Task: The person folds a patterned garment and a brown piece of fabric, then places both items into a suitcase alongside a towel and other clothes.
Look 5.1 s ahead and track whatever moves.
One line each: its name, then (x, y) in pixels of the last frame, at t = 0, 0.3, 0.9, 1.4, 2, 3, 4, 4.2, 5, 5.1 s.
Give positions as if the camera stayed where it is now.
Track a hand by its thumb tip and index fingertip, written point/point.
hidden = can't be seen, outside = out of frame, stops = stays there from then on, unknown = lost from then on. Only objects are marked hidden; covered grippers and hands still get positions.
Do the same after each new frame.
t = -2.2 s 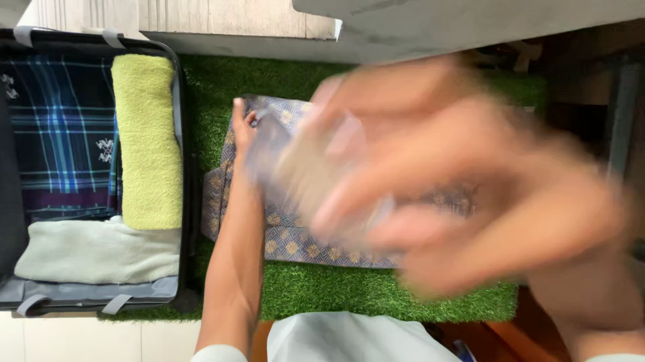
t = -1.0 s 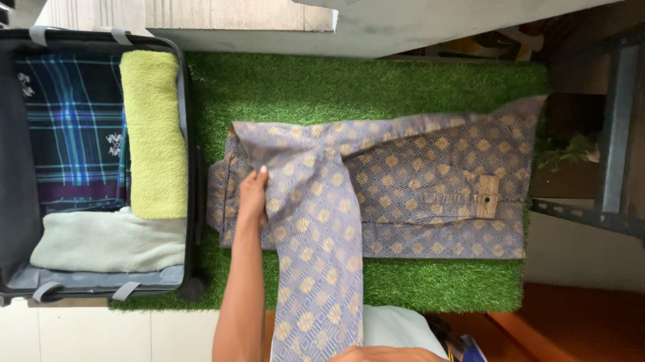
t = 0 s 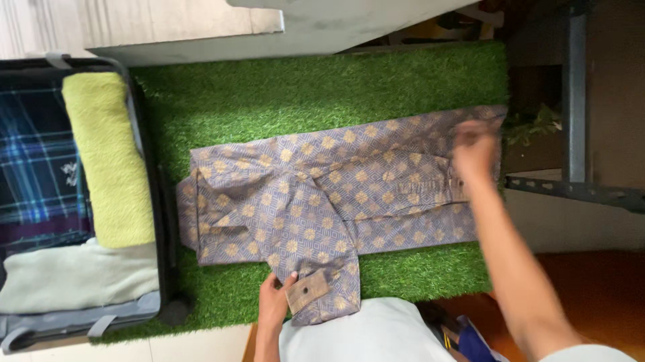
left hand: (295, 276)/(293, 271) (292, 274)/(293, 266) (261, 288)/(264, 272) (236, 258)/(226, 254) (221, 181)/(189, 170) (206, 145)/(180, 128) (322, 182)/(323, 168) (320, 188)/(322, 177) (333, 164)/(326, 136) (326, 162)/(316, 136)
right hand: (462, 132)/(460, 127) (496, 119)/(506, 120) (512, 136)/(524, 129) (493, 143)/(499, 138) (502, 137)/(501, 141) (500, 130)/(502, 134) (398, 174)/(394, 161) (407, 175)/(402, 166) (365, 150)/(369, 122) (379, 143)/(384, 116)

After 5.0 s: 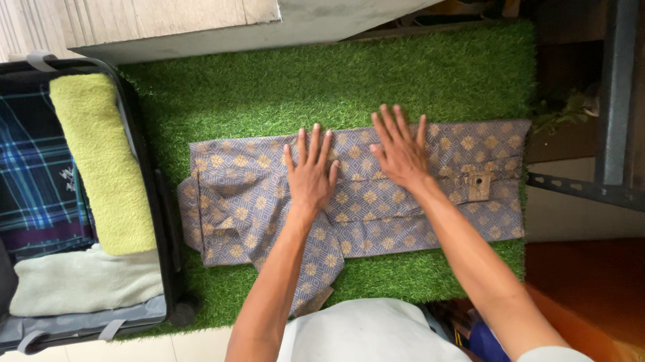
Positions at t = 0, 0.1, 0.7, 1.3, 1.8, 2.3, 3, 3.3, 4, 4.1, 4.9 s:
purple and gold patterned shirt: (358, 193) (358, 192) (358, 194) (353, 193) (348, 185) (342, 188) (346, 184) (342, 186) (334, 200) (335, 201) (340, 206)
left hand: (337, 160)/(329, 130) (329, 158)/(318, 130) (255, 163)/(236, 139) (229, 220)/(199, 198) (275, 291)/(280, 291) (287, 293)/(294, 282) (277, 289)/(295, 283) (266, 288)/(285, 274) (259, 270)/(235, 239) (260, 268)/(258, 236) (244, 234)/(243, 229)
right hand: (371, 143)/(376, 113) (386, 135)/(393, 106) (467, 103)/(485, 77) (416, 171)/(406, 156) (326, 272)/(331, 265) (329, 293)/(322, 266) (342, 298)/(337, 276) (352, 310)/(357, 275) outside outside (463, 272)/(471, 267)

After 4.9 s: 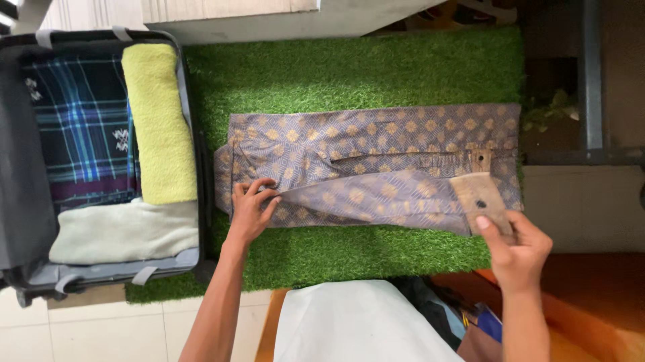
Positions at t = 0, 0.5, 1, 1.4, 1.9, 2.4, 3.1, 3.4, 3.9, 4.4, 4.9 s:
left hand: (279, 201)/(278, 196) (282, 185)/(281, 185) (296, 161)/(288, 164) (302, 145)/(290, 150) (297, 132)/(286, 142) (272, 124)/(263, 143) (267, 119)/(262, 133) (314, 142)/(312, 135) (356, 173)/(348, 150) (321, 165)/(300, 142) (306, 162)/(289, 141)
right hand: (484, 220)/(490, 218) (484, 195)/(488, 189) (470, 179)/(474, 176) (471, 176)/(474, 175) (474, 174)/(475, 173) (478, 171)/(479, 172) (480, 170)/(484, 170) (479, 168)/(487, 162) (357, 180)/(355, 158) (374, 175)/(376, 151) (431, 162)/(440, 137)

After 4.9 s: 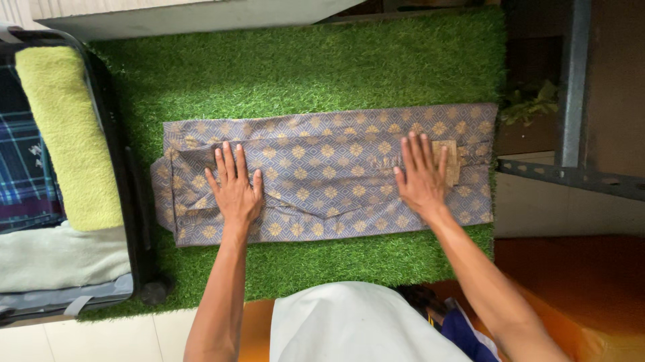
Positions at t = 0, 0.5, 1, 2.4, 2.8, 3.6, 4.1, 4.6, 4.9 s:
left hand: (257, 170)/(237, 145) (252, 169)/(237, 143) (347, 157)/(348, 132) (444, 220)/(453, 178) (451, 220)/(464, 181) (433, 194)/(437, 165) (442, 167)/(434, 148) (450, 164)/(431, 144) (464, 161)/(442, 142)
right hand: (397, 166)/(407, 138) (439, 165)/(458, 136) (465, 191)/(487, 168) (467, 136)/(471, 141) (470, 129)/(476, 128) (450, 161)/(459, 157) (453, 163)/(451, 154) (456, 176)/(455, 162) (449, 189)/(445, 184)

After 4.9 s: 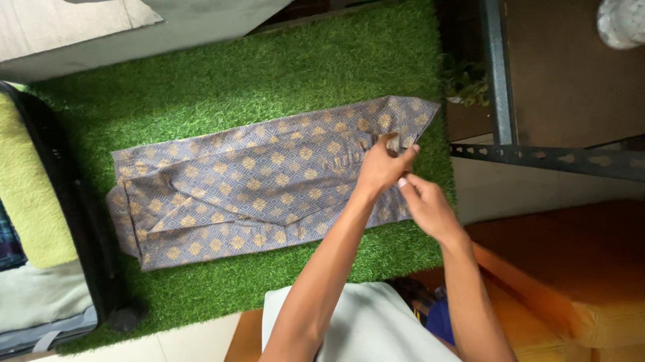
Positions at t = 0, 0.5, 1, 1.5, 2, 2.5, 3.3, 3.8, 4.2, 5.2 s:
purple and gold patterned shirt: (274, 183) (274, 182) (275, 181) (264, 186) (245, 192) (214, 198) (220, 192) (213, 192) (222, 184) (236, 169)
left hand: (414, 152)/(395, 135) (421, 156)/(398, 131) (418, 169)/(390, 133) (377, 165)/(374, 168) (315, 187)/(315, 174) (189, 207)/(193, 203) (159, 180)/(154, 168) (165, 174)/(142, 153) (211, 174)/(187, 152) (210, 222)/(219, 223)
right hand: (402, 182)/(402, 177) (423, 184)/(423, 164) (418, 167)/(415, 149) (385, 170)/(376, 155) (355, 174)/(352, 152) (263, 212)/(248, 188) (253, 212)/(242, 191) (230, 179)/(216, 152) (213, 153)/(206, 124) (280, 113)/(299, 110)

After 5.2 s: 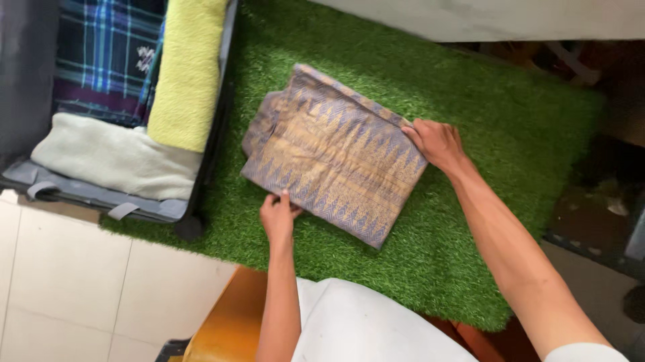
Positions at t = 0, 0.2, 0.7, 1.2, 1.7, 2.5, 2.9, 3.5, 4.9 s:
purple and gold patterned shirt: (335, 156) (352, 151) (362, 175) (362, 174) (363, 174) (366, 178) (365, 175) (365, 177) (370, 154)
left hand: (285, 190)/(287, 193) (291, 162)/(290, 163) (310, 164)/(297, 150) (388, 251)/(397, 225) (396, 259)/(421, 245) (396, 261)/(423, 248) (359, 241)/(373, 215) (308, 251)/(326, 220) (310, 119)/(309, 126)
right hand: (404, 131)/(419, 136) (428, 151)/(440, 161) (407, 248)/(409, 252) (413, 212)/(421, 217) (423, 175)/(434, 188) (435, 111)/(443, 129) (401, 202)/(406, 178) (412, 259)/(402, 232) (438, 137)/(434, 148)

